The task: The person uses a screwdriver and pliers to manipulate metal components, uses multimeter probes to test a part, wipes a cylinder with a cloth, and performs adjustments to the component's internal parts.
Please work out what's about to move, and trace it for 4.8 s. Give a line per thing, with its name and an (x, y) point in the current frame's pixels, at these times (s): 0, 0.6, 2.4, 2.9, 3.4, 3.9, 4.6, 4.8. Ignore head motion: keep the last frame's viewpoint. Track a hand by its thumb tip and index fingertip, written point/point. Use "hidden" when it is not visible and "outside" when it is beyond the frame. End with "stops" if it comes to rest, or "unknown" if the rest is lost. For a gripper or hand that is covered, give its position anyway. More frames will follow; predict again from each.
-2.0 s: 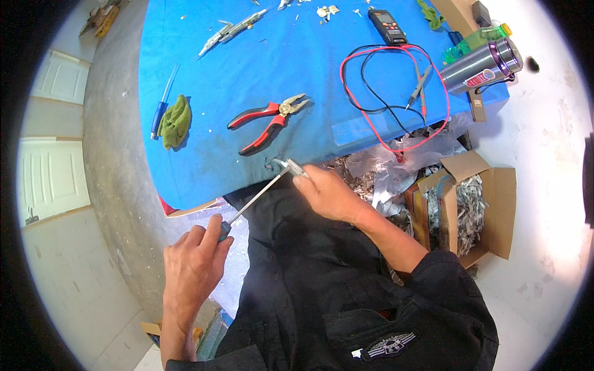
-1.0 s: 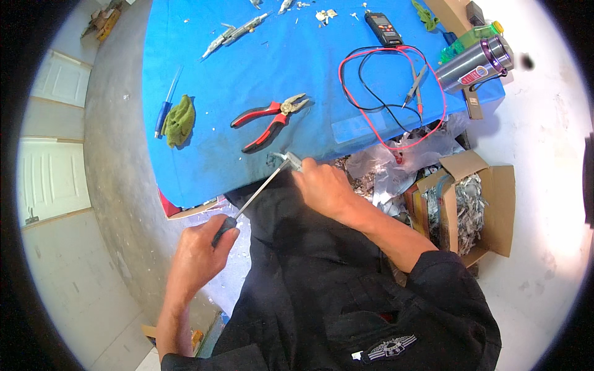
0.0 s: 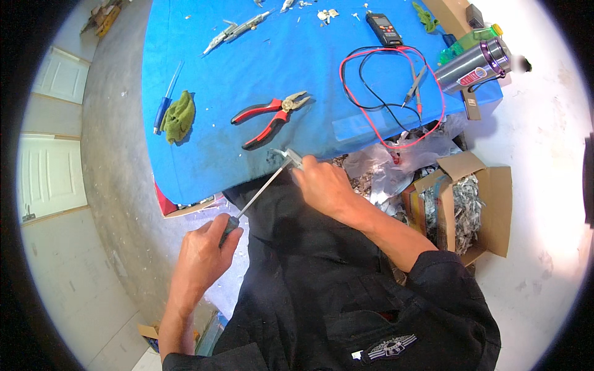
long screwdriver with teal handle: (250, 204) (250, 204) (271, 193) (272, 194) (278, 189) (296, 189) (293, 232) (290, 228)
small metal cylinder component: (295, 160) (296, 160) (284, 171) (282, 183) (289, 189) (309, 185) (340, 169) (340, 182)
long metal bracket: (287, 155) (288, 155) (275, 168) (273, 175) (281, 181) (303, 177) (331, 167) (333, 177)
left hand: (239, 232)/(227, 226) (239, 233)/(225, 228) (259, 222)/(248, 214) (262, 223)/(256, 212) (279, 218)/(271, 203) (292, 217)/(288, 206) (285, 262)/(278, 251) (283, 260)/(276, 250)
right hand: (295, 172)/(310, 173) (295, 173)/(309, 174) (285, 184)/(297, 182) (275, 194)/(279, 212) (283, 200)/(284, 219) (310, 192)/(298, 210) (331, 175)/(331, 166) (328, 182)/(335, 171)

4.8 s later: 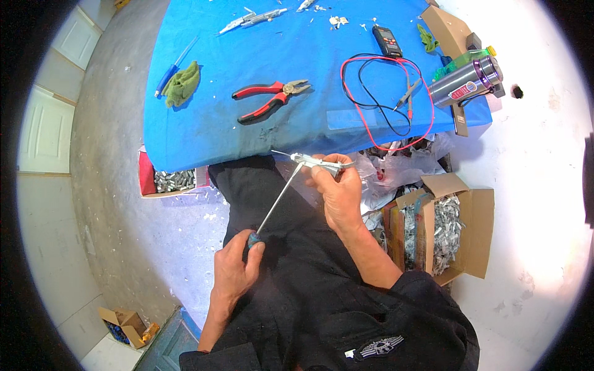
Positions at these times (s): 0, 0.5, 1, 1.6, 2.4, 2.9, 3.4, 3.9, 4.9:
small metal cylinder component: (328, 169) (323, 171) (324, 170) (325, 172) (325, 179) (326, 173) (340, 161) (334, 163) (324, 169)
long metal bracket: (321, 163) (319, 165) (320, 164) (320, 165) (318, 174) (321, 170) (333, 156) (327, 158) (317, 165)
small white plastic insert: (298, 158) (294, 159) (296, 158) (296, 157) (298, 163) (299, 166) (311, 154) (304, 159) (299, 161)
left hand: (258, 245)/(252, 233) (258, 243)/(251, 232) (262, 244)/(253, 233) (266, 243)/(257, 233) (258, 243)/(249, 233) (249, 238)/(240, 230) (271, 251)/(259, 232) (271, 249)/(262, 232) (249, 245)/(241, 223)
right hand: (316, 167)/(323, 159) (313, 168)/(314, 158) (314, 168)/(316, 158) (311, 167)/(317, 158) (309, 178)/(311, 165) (311, 180)/(317, 162) (328, 161)/(336, 152) (320, 163)/(324, 157) (316, 175)/(321, 158)

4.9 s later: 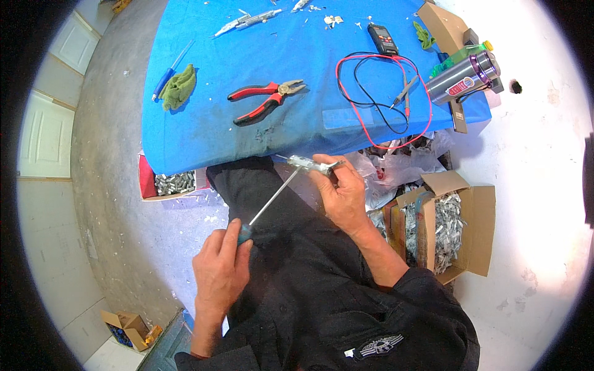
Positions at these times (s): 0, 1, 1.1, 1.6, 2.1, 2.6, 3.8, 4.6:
long screwdriver with teal handle: (261, 212) (258, 223) (267, 222) (268, 219) (267, 220) (244, 214) (197, 123) (204, 115)
small metal cylinder component: (320, 169) (328, 163) (327, 162) (321, 164) (318, 169) (318, 173) (316, 178) (279, 169)
long metal bracket: (314, 165) (320, 162) (319, 159) (313, 163) (307, 165) (308, 170) (314, 181) (263, 170)
small white plastic insert: (295, 161) (301, 170) (301, 169) (296, 173) (293, 171) (290, 180) (314, 204) hidden
left hand: (247, 246)/(238, 224) (233, 254)/(226, 235) (243, 255)/(234, 236) (253, 251)/(242, 234) (256, 252)/(246, 232) (226, 240)/(220, 220) (189, 150)/(179, 138) (277, 181)/(274, 171)
right hand: (313, 174)/(317, 158) (327, 170)/(334, 158) (326, 166)/(333, 158) (321, 168)/(325, 157) (316, 175)/(320, 163) (316, 183)/(319, 167) (322, 171)/(305, 161) (281, 181)/(284, 158)

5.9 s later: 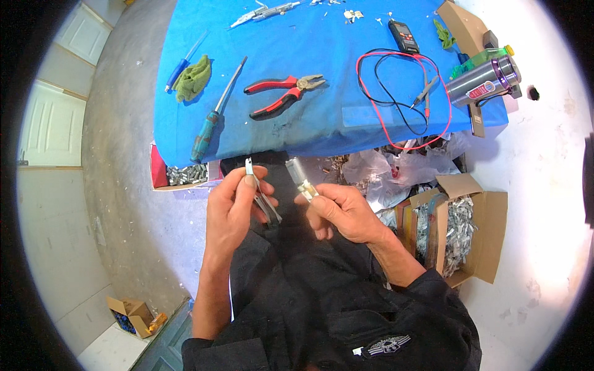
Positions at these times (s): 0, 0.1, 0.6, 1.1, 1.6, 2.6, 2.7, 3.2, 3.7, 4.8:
small metal cylinder component: (297, 172) (299, 171) (309, 164) (320, 165) (332, 167) hidden hidden hidden hidden hidden
long metal bracket: (260, 193) (252, 188) (173, 152) hidden hidden hidden hidden hidden hidden hidden
small white plastic insert: (309, 192) (311, 190) (313, 183) (316, 182) (320, 181) (258, 207) (256, 205) (297, 205) (454, 198) hidden
left hand: (249, 176)/(262, 172) (241, 173)/(254, 170) (157, 149)/(166, 140) (357, 194)/(365, 148) (317, 210)/(316, 182) (253, 219)/(250, 203) (253, 216)/(250, 204) (290, 216)/(288, 200) (273, 209)/(271, 193) (251, 134)/(250, 121)
right hand: (312, 199)/(298, 203) (314, 198)/(299, 199) (314, 192)/(304, 191) (314, 195)/(304, 186) (312, 192)/(306, 184) (347, 175)/(343, 170) (352, 179)/(349, 174) (299, 211)/(292, 198) (459, 202)/(453, 198) (339, 230)/(340, 223)

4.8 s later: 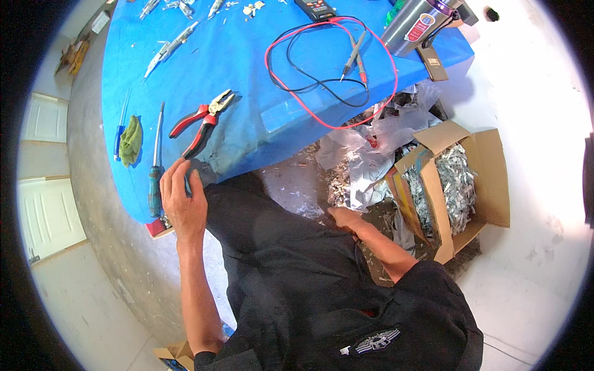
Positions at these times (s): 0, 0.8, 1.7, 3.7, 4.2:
small metal cylinder component: hidden hidden hidden (287, 168) (333, 168)
left hand: (191, 173)/(186, 163) (176, 158)/(175, 158) (171, 165)/(169, 161) (289, 173)/(283, 170) (331, 175)/(327, 166)
right hand: (328, 223)/(327, 214) (330, 220)/(333, 216) (334, 218)/(335, 217) (329, 231)/(331, 226) (330, 221)/(333, 220)

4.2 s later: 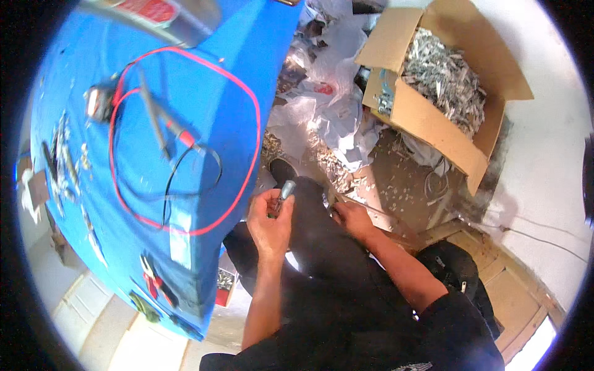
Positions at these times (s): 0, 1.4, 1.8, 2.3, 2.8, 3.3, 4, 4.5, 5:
long screwdriver with teal handle: (176, 320) (176, 320) (176, 320) (176, 320) (176, 320) (163, 305) (166, 307) (154, 305) (154, 305)
small metal cylinder component: (287, 190) (271, 337) (272, 334) (273, 327) (270, 319) (269, 318) (282, 293) (285, 284) (287, 281)
left hand: (290, 199)/(278, 194) (261, 343)/(259, 335) (260, 339)/(257, 331) (214, 337)/(209, 329) (188, 327)/(179, 326) (179, 312)/(171, 308) (183, 318)/(175, 315) (171, 297)/(160, 297) (159, 277)/(156, 274)
right hand: (334, 216)/(336, 212) (276, 340)/(265, 329) (277, 340)/(267, 331) (277, 330)/(267, 322) (274, 325)/(266, 316) (274, 325)/(262, 313) (284, 296)/(274, 284) (289, 289)/(279, 277) (291, 285)/(283, 273)

